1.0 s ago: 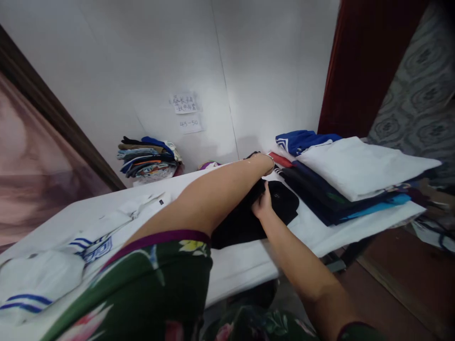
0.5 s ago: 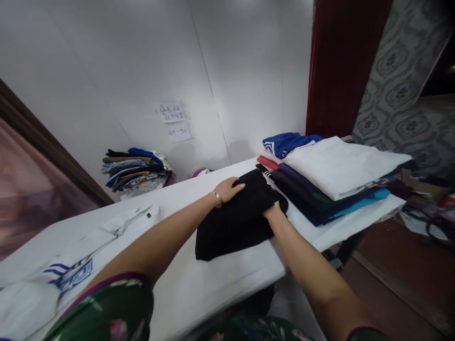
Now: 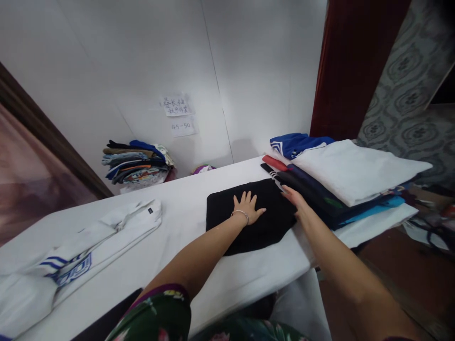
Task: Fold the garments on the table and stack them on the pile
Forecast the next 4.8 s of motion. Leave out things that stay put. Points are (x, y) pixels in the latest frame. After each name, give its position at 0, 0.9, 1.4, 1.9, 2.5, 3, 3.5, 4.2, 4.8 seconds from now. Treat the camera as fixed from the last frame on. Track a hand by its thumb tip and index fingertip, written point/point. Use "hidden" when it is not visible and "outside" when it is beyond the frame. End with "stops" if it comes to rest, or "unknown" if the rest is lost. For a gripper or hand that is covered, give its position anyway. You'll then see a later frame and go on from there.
plain black garment: (252, 225) (246, 217) (246, 216) (245, 216) (248, 220) (245, 219) (250, 223) (250, 222) (247, 221)
left hand: (266, 208)/(256, 195) (234, 186)/(229, 194) (236, 184)/(232, 192) unknown

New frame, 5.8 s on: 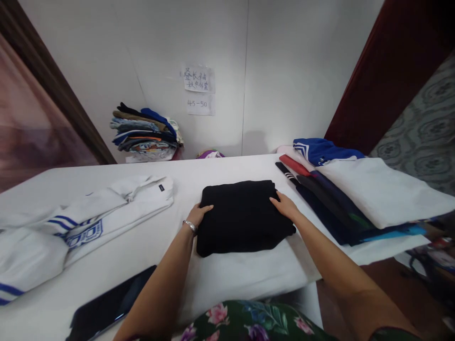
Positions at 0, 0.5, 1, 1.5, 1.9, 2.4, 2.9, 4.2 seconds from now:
right hand: (270, 198)/(274, 191) (232, 192)/(235, 179) (248, 192)/(254, 185) (245, 195)/(248, 187) (240, 227)/(238, 213) (251, 243)/(243, 224) unknown

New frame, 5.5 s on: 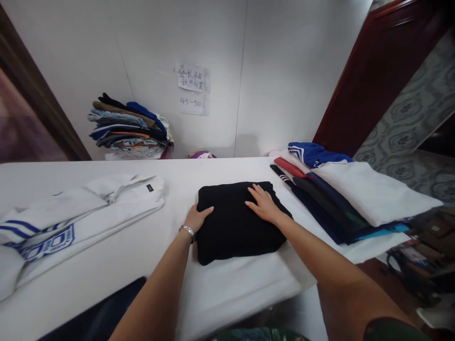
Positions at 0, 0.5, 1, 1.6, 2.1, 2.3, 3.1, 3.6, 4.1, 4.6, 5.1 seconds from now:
plain black garment: (240, 221) (241, 221) (242, 221) (243, 220) (242, 220) (242, 219) (243, 218) (249, 208) stops
left hand: (214, 208)/(210, 205) (214, 207)/(208, 204) (215, 208)/(207, 204) (215, 207)/(207, 205) (215, 207)/(206, 204) (215, 207)/(206, 204) (211, 200)/(208, 200) (217, 204)/(211, 196) (231, 231)/(223, 205) (223, 229)/(222, 209) (211, 235)/(227, 213)
right hand: (247, 202)/(248, 189) (246, 195)/(251, 186) (259, 197)/(263, 189) (271, 200)/(275, 196) (270, 201)/(275, 198) (270, 201)/(274, 199) (273, 198)/(275, 194) (275, 196)/(277, 192) (276, 196)/(277, 193) (274, 210)/(269, 193) (263, 223)/(252, 213)

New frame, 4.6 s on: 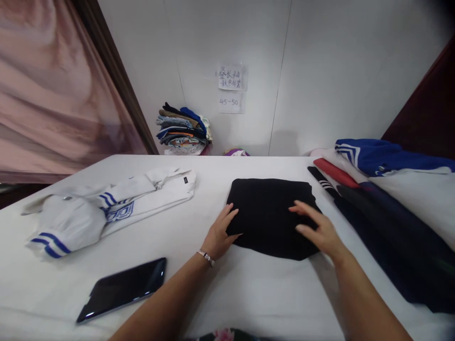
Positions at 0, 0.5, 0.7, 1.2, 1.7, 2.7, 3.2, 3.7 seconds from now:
plain black garment: (272, 216) (272, 216) (272, 216) (272, 216) (272, 216) (272, 216) (263, 212) (262, 216)
left hand: (238, 231)/(239, 210) (225, 234)/(244, 215) (223, 238)/(245, 220) (234, 238)/(245, 215) (240, 236)/(246, 232) (240, 228)/(243, 231) (234, 220)/(233, 212) (229, 211)/(231, 209)
right hand: (299, 224)/(296, 202) (284, 235)/(273, 220) (285, 237)/(272, 223) (266, 240)/(257, 221) (266, 243)/(257, 227) (280, 192)/(284, 184) (323, 214)/(324, 206) (333, 237)/(310, 229)

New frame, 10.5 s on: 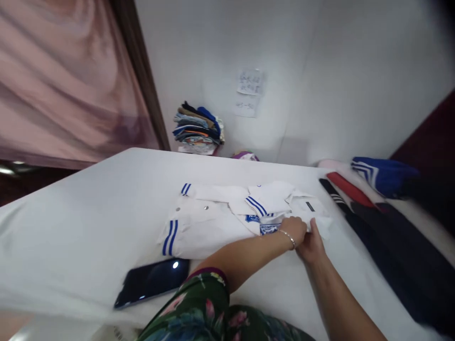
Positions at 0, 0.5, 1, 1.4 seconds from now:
white jacket with blue stripes: (238, 216) (242, 222) (245, 212) (247, 210)
left hand: (302, 230)/(302, 227) (277, 204)/(268, 194) unknown
right hand: (307, 216)/(293, 217) (300, 224)/(302, 219) (302, 228)/(305, 218) (302, 228)/(304, 217)

